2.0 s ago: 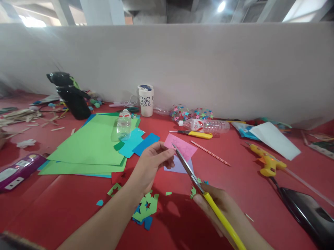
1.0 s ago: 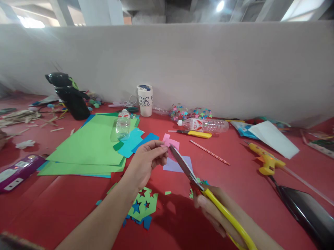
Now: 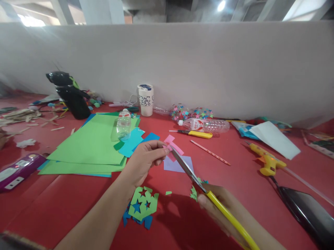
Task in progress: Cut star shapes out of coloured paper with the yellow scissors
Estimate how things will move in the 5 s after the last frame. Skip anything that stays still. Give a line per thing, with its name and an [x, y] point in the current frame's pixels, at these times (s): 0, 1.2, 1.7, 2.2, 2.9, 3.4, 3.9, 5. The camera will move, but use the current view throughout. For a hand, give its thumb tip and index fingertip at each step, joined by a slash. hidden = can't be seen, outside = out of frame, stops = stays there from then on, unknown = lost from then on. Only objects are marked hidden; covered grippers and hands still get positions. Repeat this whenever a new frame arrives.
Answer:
left hand: [172, 149]/[169, 151] [172, 149]/[169, 153] [171, 147]/[169, 151] [171, 147]/[168, 151] [168, 144]/[166, 149] [171, 148]/[170, 152] stops
right hand: [194, 192]/[211, 208] [194, 192]/[209, 207] [192, 193]/[210, 208] [194, 194]/[210, 206] [193, 195]/[206, 209] [203, 196]/[209, 210] [207, 198]/[213, 212] [193, 193]/[203, 211]

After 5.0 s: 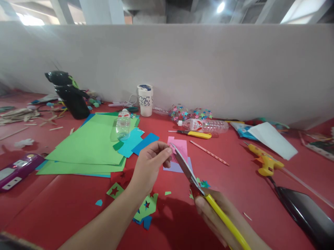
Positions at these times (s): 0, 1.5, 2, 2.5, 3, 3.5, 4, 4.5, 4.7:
yellow-handled scissors: [204, 194] [210, 190] [225, 173] [234, 168] [228, 171] [232, 173] [233, 177] [215, 182] [203, 187]
pink paper sheet: [177, 149] [175, 153] [197, 176] [202, 167] [194, 175] [192, 173] [192, 172] [171, 153] [161, 145]
left hand: [172, 148]/[170, 153] [172, 149]/[169, 153] [189, 172]/[186, 175] [186, 180]/[195, 176] [192, 179]/[192, 179] [196, 182]/[198, 180] [194, 178]/[195, 179] [181, 158]/[179, 161] [172, 148]/[171, 153]
right hand: [192, 193]/[201, 211] [194, 189]/[206, 206] [205, 175]/[216, 192] [210, 169]/[224, 192] [206, 173]/[218, 195] [207, 173]/[216, 192] [208, 174]/[214, 192] [200, 187]/[207, 198] [192, 193]/[201, 200]

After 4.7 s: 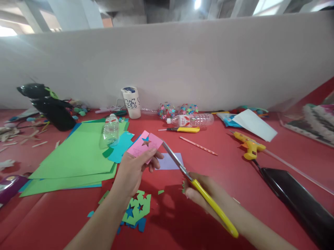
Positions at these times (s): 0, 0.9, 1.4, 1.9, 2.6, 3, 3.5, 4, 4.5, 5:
yellow-handled scissors: [192, 181] [193, 187] [193, 186] [194, 186] [193, 186] [193, 184] [195, 183] [194, 184] [192, 187] [192, 188]
pink paper sheet: [146, 147] [148, 148] [149, 149] [149, 149] [149, 150] [152, 151] [152, 154] [157, 157] stops
left hand: [156, 148]/[157, 152] [160, 149]/[160, 155] [162, 150]/[161, 156] [161, 150]/[161, 155] [162, 151]/[161, 154] [152, 145]/[148, 140] [158, 148]/[155, 146] [161, 150]/[158, 150] stops
right hand: [180, 189]/[191, 194] [182, 192]/[193, 200] [180, 189]/[191, 199] [180, 189]/[193, 199] [179, 188]/[194, 199] [181, 188]/[191, 199] [186, 187]/[194, 200] [187, 189]/[192, 199] [185, 188]/[188, 203] [178, 188]/[191, 203]

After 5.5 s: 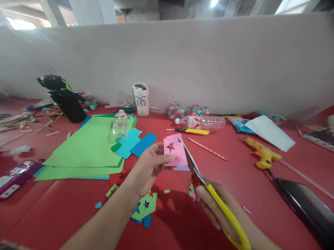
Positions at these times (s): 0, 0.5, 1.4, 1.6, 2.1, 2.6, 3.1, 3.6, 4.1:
yellow-handled scissors: [206, 184] [202, 187] [201, 188] [201, 188] stops
pink paper sheet: [175, 151] [164, 144] [156, 140] [156, 140] [159, 141] stops
left hand: [177, 156]/[173, 148] [168, 150]/[164, 148] [165, 145]/[163, 151] [165, 144]/[161, 152] [165, 146]/[162, 156] [165, 147]/[162, 157] [166, 146]/[163, 152] stops
right hand: [194, 184]/[203, 201] [189, 187]/[201, 201] [186, 193]/[200, 203] [187, 192]/[197, 203] [192, 194]/[203, 205] [193, 192]/[201, 207] [192, 191]/[201, 204] [190, 191]/[205, 204] [189, 190]/[207, 203]

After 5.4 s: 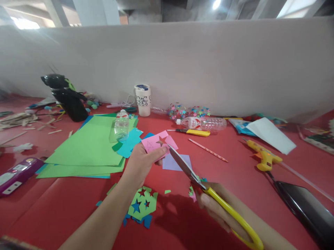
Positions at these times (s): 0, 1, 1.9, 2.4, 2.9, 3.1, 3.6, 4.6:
yellow-handled scissors: [206, 189] [205, 188] [203, 188] [203, 189] [201, 219] [204, 214] [202, 188] [203, 188]
pink paper sheet: [159, 144] [161, 145] [163, 144] [160, 137] [139, 127] [145, 130] [166, 139] [171, 140]
small pink paper offcut: hidden hidden hidden [174, 141] [150, 183] [148, 190] stops
left hand: [169, 147]/[164, 153] [170, 148]/[165, 156] [173, 149]/[169, 155] [166, 144]/[163, 145] [146, 135]/[143, 136] [153, 137]/[150, 139] [169, 149]/[168, 150] [169, 146]/[166, 150]
right hand: [195, 193]/[209, 206] [192, 191]/[204, 204] [187, 189]/[202, 203] [189, 190]/[201, 204] [198, 240]/[208, 226] [193, 239]/[208, 232] [188, 189]/[198, 200] [190, 191]/[198, 202]

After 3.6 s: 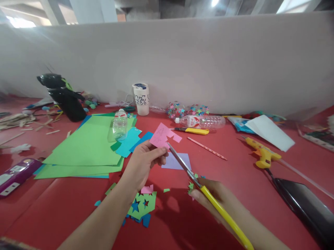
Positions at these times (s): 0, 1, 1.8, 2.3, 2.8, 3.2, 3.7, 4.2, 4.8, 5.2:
pink paper sheet: [164, 138] [169, 139] [170, 139] [169, 140] [170, 139] [171, 140] [171, 140] [171, 141] [170, 141] [169, 138]
left hand: [167, 147]/[166, 149] [167, 144]/[164, 149] [168, 148]/[166, 150] [168, 150]/[164, 153] [168, 148]/[166, 154] [168, 149]/[166, 155] [169, 149]/[166, 156] [168, 150]/[165, 155] [168, 149]/[164, 155] [169, 148]/[165, 152]
right hand: [187, 188]/[196, 199] [188, 189]/[196, 200] [188, 189]/[196, 200] [188, 190]/[195, 200] [191, 189]/[201, 204] [194, 190]/[199, 203] [191, 191]/[198, 203] [191, 189]/[208, 201] [189, 188]/[202, 200] [188, 190]/[199, 203]

